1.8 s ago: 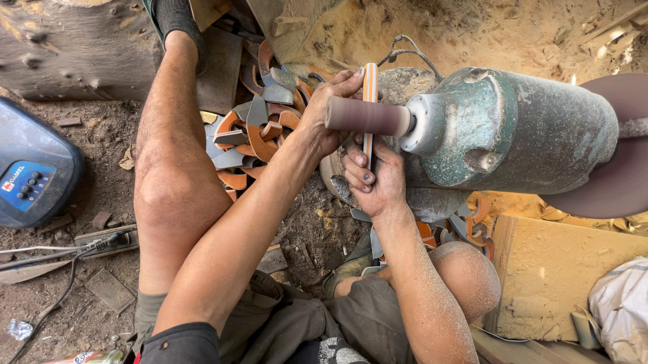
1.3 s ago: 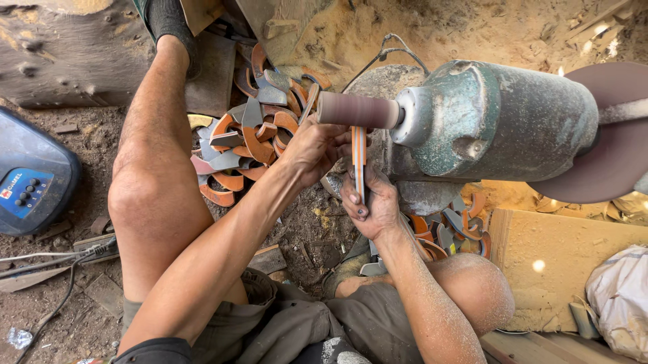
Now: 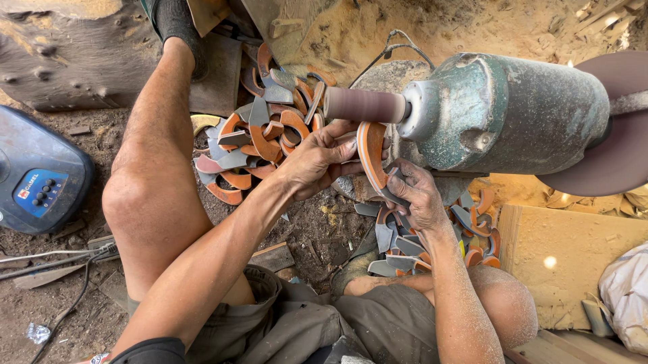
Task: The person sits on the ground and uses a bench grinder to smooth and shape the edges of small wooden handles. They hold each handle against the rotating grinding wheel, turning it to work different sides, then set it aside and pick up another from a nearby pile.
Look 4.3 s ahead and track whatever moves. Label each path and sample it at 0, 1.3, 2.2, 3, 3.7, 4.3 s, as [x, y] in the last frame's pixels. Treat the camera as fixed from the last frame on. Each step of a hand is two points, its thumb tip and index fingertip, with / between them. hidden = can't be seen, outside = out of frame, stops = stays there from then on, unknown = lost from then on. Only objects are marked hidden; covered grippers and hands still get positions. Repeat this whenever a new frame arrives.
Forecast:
curved orange and gray layered handle: [375, 167] [373, 110] [374, 167] [363, 165] [356, 158] [357, 161]
left hand: [354, 144]/[370, 122] [359, 68]/[367, 63] [360, 132]/[371, 115] [349, 134]/[365, 125] [352, 120]/[368, 120] [351, 121]/[369, 123]
right hand: [392, 176]/[387, 178] [384, 122]/[371, 129] [393, 170]/[378, 173] [372, 155]/[352, 168] [369, 134]/[350, 154] [369, 143]/[351, 162]

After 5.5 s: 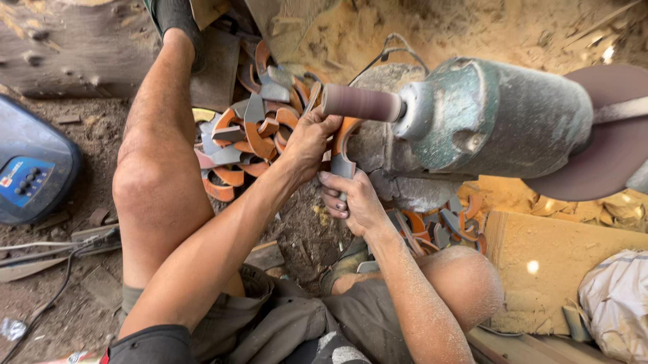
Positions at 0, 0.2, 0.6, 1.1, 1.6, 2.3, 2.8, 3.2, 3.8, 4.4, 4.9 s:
curved orange and gray layered handle: [341, 152] [356, 123] [376, 94] [380, 91] [370, 105] [370, 119] [363, 149] [367, 123] [366, 128] [370, 120] [372, 116]
left hand: [339, 113]/[349, 112] [341, 121]/[352, 120] [357, 106]/[362, 98] [362, 102]/[367, 93] [352, 120]/[365, 121] [360, 110]/[362, 102] [353, 136]/[363, 129] [358, 113]/[368, 111] [354, 120]/[365, 115] [358, 112]/[366, 105] [357, 91]/[361, 101]
right hand: [325, 174]/[332, 179] [333, 161]/[335, 159] [348, 134]/[345, 142] [353, 130]/[351, 126] [347, 153]/[354, 162] [359, 147]/[371, 147] [364, 172]/[373, 178] [372, 148]/[375, 153] [374, 159]/[376, 159] [373, 147]/[374, 152] [368, 146]/[369, 140]

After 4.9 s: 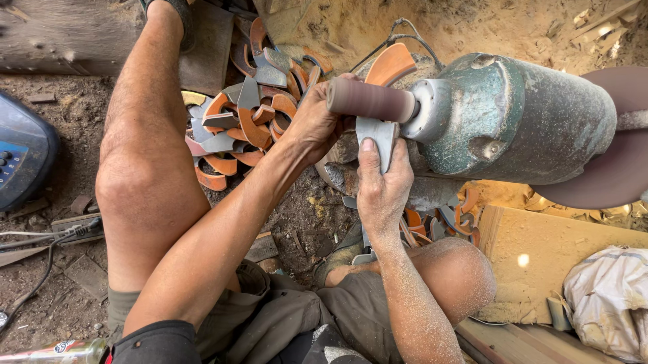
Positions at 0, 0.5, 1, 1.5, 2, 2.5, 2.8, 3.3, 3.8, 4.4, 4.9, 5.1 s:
curved orange and gray layered handle: [375, 111] [364, 135] [350, 159] [353, 129] [362, 110] [357, 132] [362, 138] [364, 114] [363, 116] [364, 142] [360, 161] [357, 160]
left hand: [359, 83]/[362, 93] [348, 119]/[357, 118] [328, 131]/[341, 134] [346, 62]/[357, 60] [343, 40]/[359, 26] [351, 64]/[367, 60] [350, 67]/[372, 72] [342, 44]/[358, 33] [346, 47]/[365, 37] [353, 74]/[372, 77] [351, 105]/[373, 112] [348, 102]/[372, 110]
right hand: [370, 144]/[370, 137] [382, 163]/[380, 171] [369, 181]/[367, 182] [368, 149]/[349, 137] [376, 131]/[360, 117] [366, 153]/[354, 142] [369, 157]/[356, 149] [378, 135]/[369, 129] [376, 137]/[366, 127] [366, 158]/[356, 148] [359, 179]/[345, 169] [360, 174]/[345, 159]

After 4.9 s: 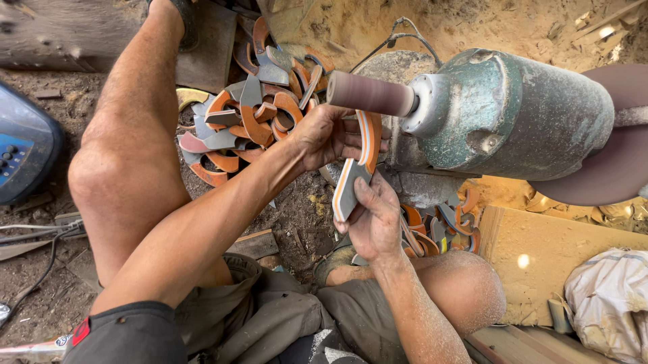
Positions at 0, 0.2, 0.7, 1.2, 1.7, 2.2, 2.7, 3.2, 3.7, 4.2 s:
curved orange and gray layered handle: [364, 162] [362, 161] [365, 164] [354, 158] [355, 152] [344, 147] [381, 90] [386, 82] [377, 97] [366, 87]
left hand: [356, 107]/[378, 114] [354, 104]/[377, 112] [355, 100]/[381, 112] [351, 114]/[366, 110] [358, 113]/[368, 113] [342, 107]/[352, 100] [361, 101]/[368, 99] [364, 92]/[373, 84] [356, 107]/[362, 110] [364, 109]/[367, 99]
right hand: [363, 179]/[350, 169] [365, 175]/[350, 159] [362, 181]/[348, 170] [369, 140]/[344, 163] [375, 130]/[349, 155] [328, 170]/[331, 177] [342, 126]/[351, 142] [341, 119]/[349, 132] [338, 134]/[345, 151] [360, 139]/[370, 136]

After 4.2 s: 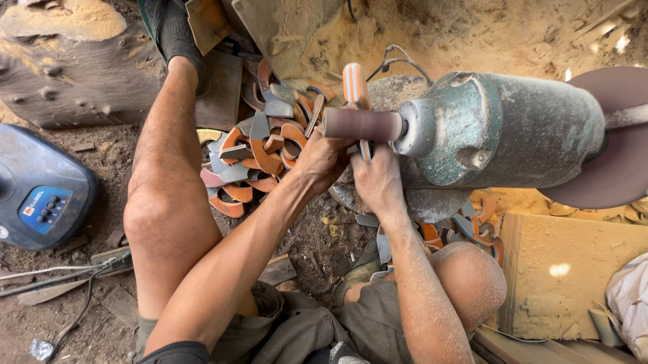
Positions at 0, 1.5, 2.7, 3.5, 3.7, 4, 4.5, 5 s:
curved orange and gray layered handle: [358, 109] [360, 177] [362, 140] [359, 160] [361, 143] [360, 141] [362, 175] [360, 149]
left hand: [357, 131]/[360, 121] [345, 161]/[350, 133] [358, 116]/[359, 96] [353, 133]/[361, 125] [354, 120]/[356, 102] [353, 113]/[355, 95] [358, 144]/[367, 133] [358, 119]/[366, 112]
right hand: [358, 158]/[368, 154] [349, 182]/[352, 183] [340, 149]/[346, 162] [338, 172]/[342, 187] [339, 161]/[344, 178] [339, 155]/[343, 171] [342, 188]/[342, 205] [348, 165]/[353, 176]

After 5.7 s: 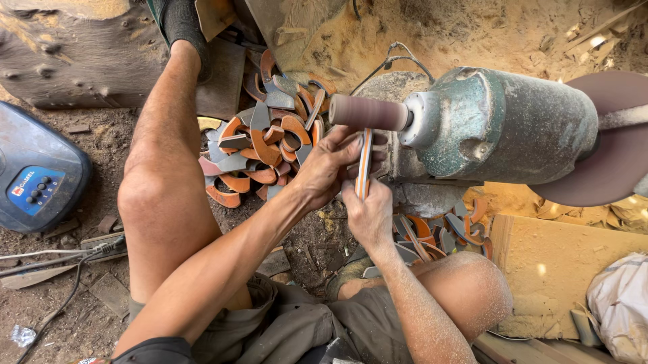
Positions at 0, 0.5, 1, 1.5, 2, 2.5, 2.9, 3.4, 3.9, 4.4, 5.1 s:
curved orange and gray layered handle: [363, 170] [357, 142] [361, 166] [353, 175] [357, 147] [361, 139] [355, 167] [361, 179] [362, 156] [366, 135] [362, 184]
left hand: [359, 145]/[370, 127] [353, 109]/[354, 95] [359, 127]/[364, 118] [344, 128]/[355, 125] [356, 109]/[362, 102] [354, 97]/[361, 89] [353, 127]/[363, 130] [362, 141]/[375, 131] [356, 120]/[371, 120] [352, 86]/[380, 98] [357, 149]/[368, 131]
right hand: [347, 185]/[347, 193] [342, 141]/[342, 148] [344, 163]/[342, 171] [367, 156]/[348, 159] [366, 133]/[348, 137] [370, 122]/[349, 127] [363, 151]/[349, 155] [372, 164]/[354, 170] [377, 136]/[361, 142] [376, 121]/[365, 119] [375, 168]/[356, 177]

